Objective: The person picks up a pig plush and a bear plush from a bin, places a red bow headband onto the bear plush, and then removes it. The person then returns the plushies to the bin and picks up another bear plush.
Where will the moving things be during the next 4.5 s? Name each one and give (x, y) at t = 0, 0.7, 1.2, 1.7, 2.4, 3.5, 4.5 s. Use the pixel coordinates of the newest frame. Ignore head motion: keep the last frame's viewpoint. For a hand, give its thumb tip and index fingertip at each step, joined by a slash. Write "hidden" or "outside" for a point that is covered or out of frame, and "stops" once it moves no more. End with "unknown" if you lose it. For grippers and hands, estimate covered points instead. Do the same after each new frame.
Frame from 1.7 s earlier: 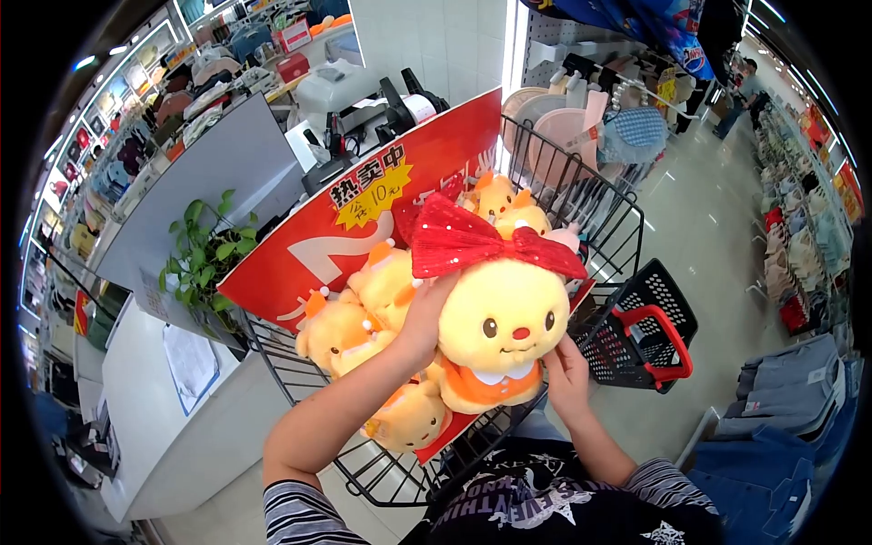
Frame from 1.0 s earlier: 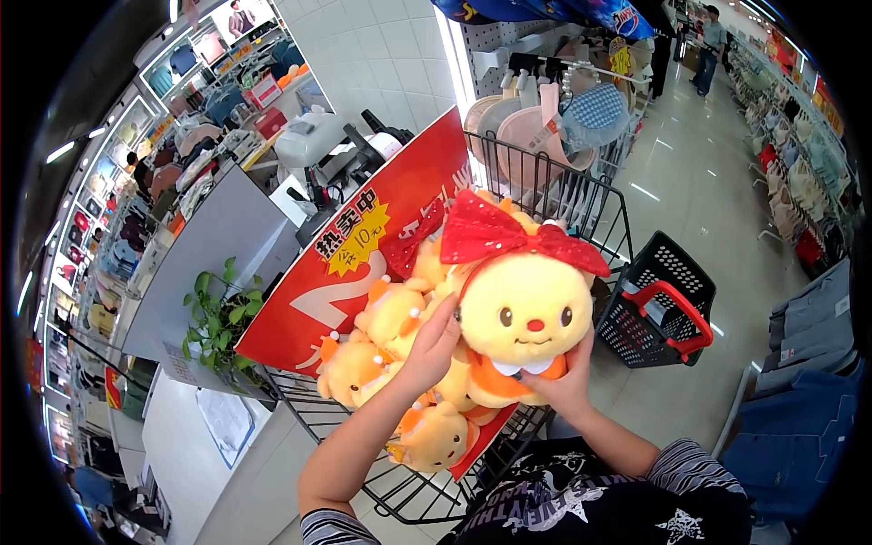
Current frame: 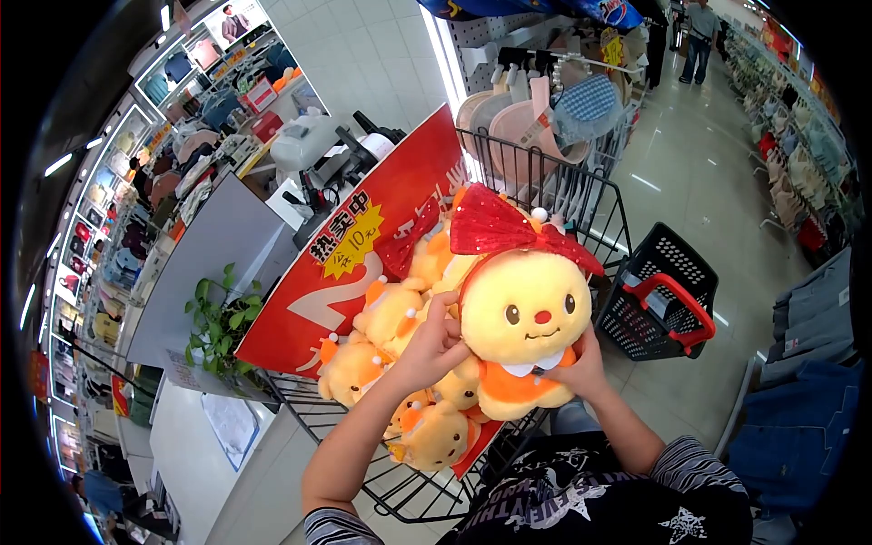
yellow bear plush in orange shirt: (525, 331) (524, 340) (530, 319) (517, 320) (515, 331) (531, 359) (523, 369)
red sequined bow headband: (527, 234) (524, 261) (539, 238) (526, 225) (525, 253) (517, 325) (524, 352)
left hand: (465, 341)/(460, 299) (467, 348)/(467, 323) (495, 374)/(486, 309) (497, 375)/(477, 297) (497, 381)/(474, 301) (496, 346)/(469, 293) (474, 346)/(485, 331)
right hand: (537, 375)/(564, 300) (538, 375)/(565, 303) (535, 361)/(577, 305) (571, 335)/(573, 321) (575, 341)/(576, 323) (541, 374)/(571, 315) (549, 376)/(572, 320)

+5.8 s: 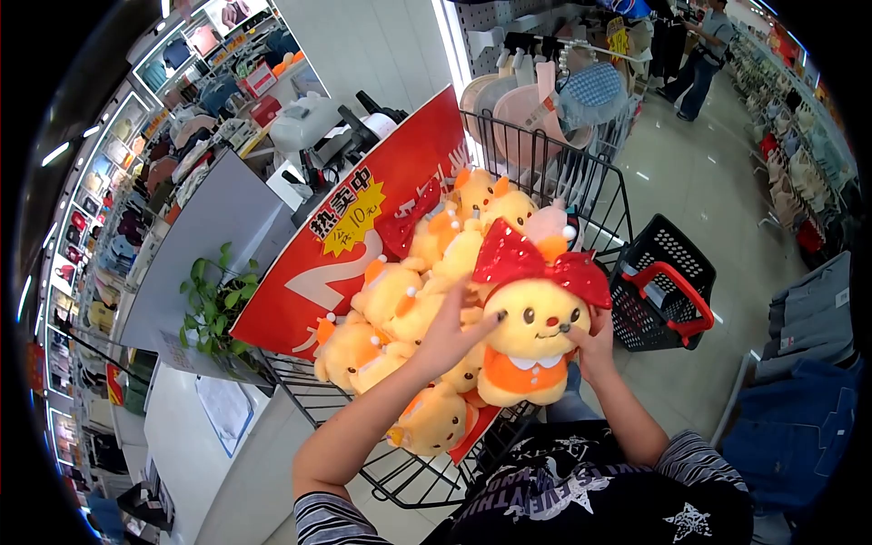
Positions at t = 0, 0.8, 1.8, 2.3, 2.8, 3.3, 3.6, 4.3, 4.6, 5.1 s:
yellow bear plush in orange shirt: (529, 337) (514, 320) (532, 331) (524, 344) (521, 366) (518, 368) (500, 330) (475, 357) (481, 345) (554, 321)
red sequined bow headband: (544, 270) (534, 261) (560, 312) (544, 312) (549, 319) (536, 284) (477, 238) (377, 207) (373, 208) (482, 302)
left hand: (496, 318)/(474, 279) (510, 351)/(495, 290) (481, 314)/(486, 287) (484, 333)/(496, 313) (496, 333)/(509, 319) (481, 308)/(495, 308) (434, 280)/(447, 274) (346, 251)/(357, 248) (340, 248)/(352, 248) (420, 275)/(435, 286)
right hand: (563, 329)/(585, 285) (552, 346)/(571, 289) (543, 372)/(546, 332) (562, 346)/(571, 320) (575, 339)/(570, 320) (584, 311)/(568, 298) (534, 357)/(538, 309) (507, 408)/(498, 349) (514, 364)/(518, 332) (545, 340)/(525, 334)

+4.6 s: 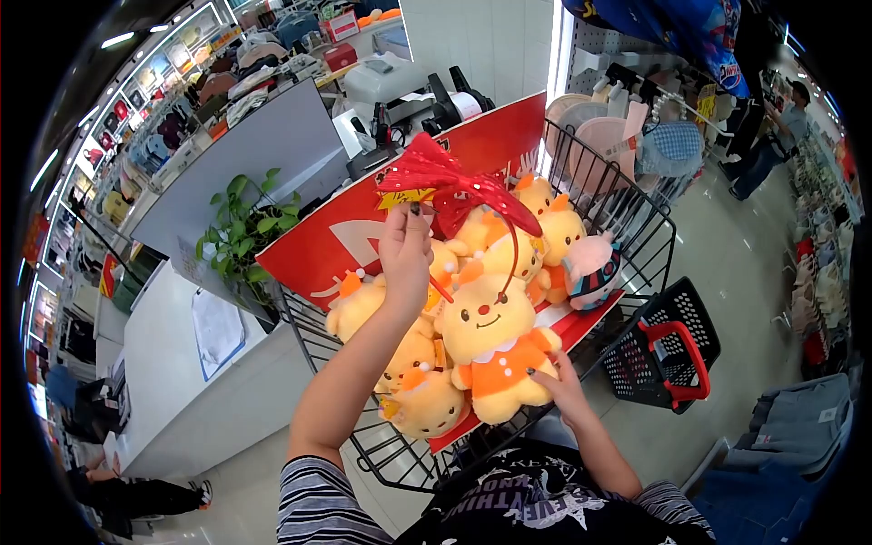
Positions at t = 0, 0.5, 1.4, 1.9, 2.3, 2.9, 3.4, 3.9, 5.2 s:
yellow bear plush in orange shirt: (496, 346) (574, 345) (554, 336) stops
red sequined bow headband: (459, 181) (535, 305) (542, 323) (568, 319) (553, 354) (544, 308) (515, 296) (640, 99) (613, 63)
left hand: (413, 208)/(425, 212) (488, 260)/(496, 275) (500, 280)/(503, 286) (515, 304)/(529, 278) (523, 292)/(531, 291) (495, 268)/(500, 268) (497, 280)/(499, 273) (476, 255)/(472, 225) (491, 283)/(483, 263)
right hand: (532, 373)/(542, 344) (573, 359)/(555, 347) (560, 367)/(567, 343) (608, 342)/(621, 330) (598, 349)/(614, 326) (574, 304)/(586, 286) (507, 319)/(520, 289) (644, 114)/(641, 95) (620, 51)/(609, 46)

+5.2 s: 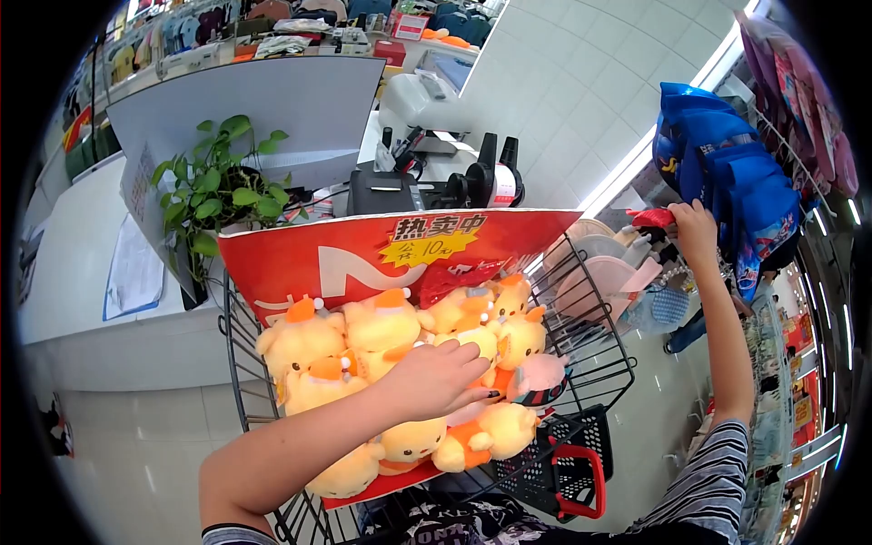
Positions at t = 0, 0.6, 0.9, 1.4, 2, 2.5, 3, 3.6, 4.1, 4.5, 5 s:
yellow bear plush in orange shirt: (488, 436) (488, 436) (488, 436) (478, 443) (485, 443) (523, 380) (520, 378) (562, 366) (523, 385) (522, 434) (507, 450)
left hand: (480, 395)/(476, 370) (478, 392)/(470, 371) (476, 390)/(465, 370) (473, 384)/(456, 370) (453, 397)/(439, 383) (484, 422)/(489, 373) (485, 427)/(492, 364) (549, 434)/(541, 374) (517, 459)/(511, 453) (488, 479)/(482, 478) (485, 440)/(482, 442)
right hand: (679, 220)/(673, 211) (667, 215)/(664, 209) (646, 227)/(654, 192) (490, 447)/(500, 407) (507, 458)/(510, 429) (543, 418)/(551, 397) (520, 422)/(536, 400) (584, 436)/(578, 381) (578, 421)/(553, 381) (580, 416)/(551, 382) (550, 437)/(520, 423)

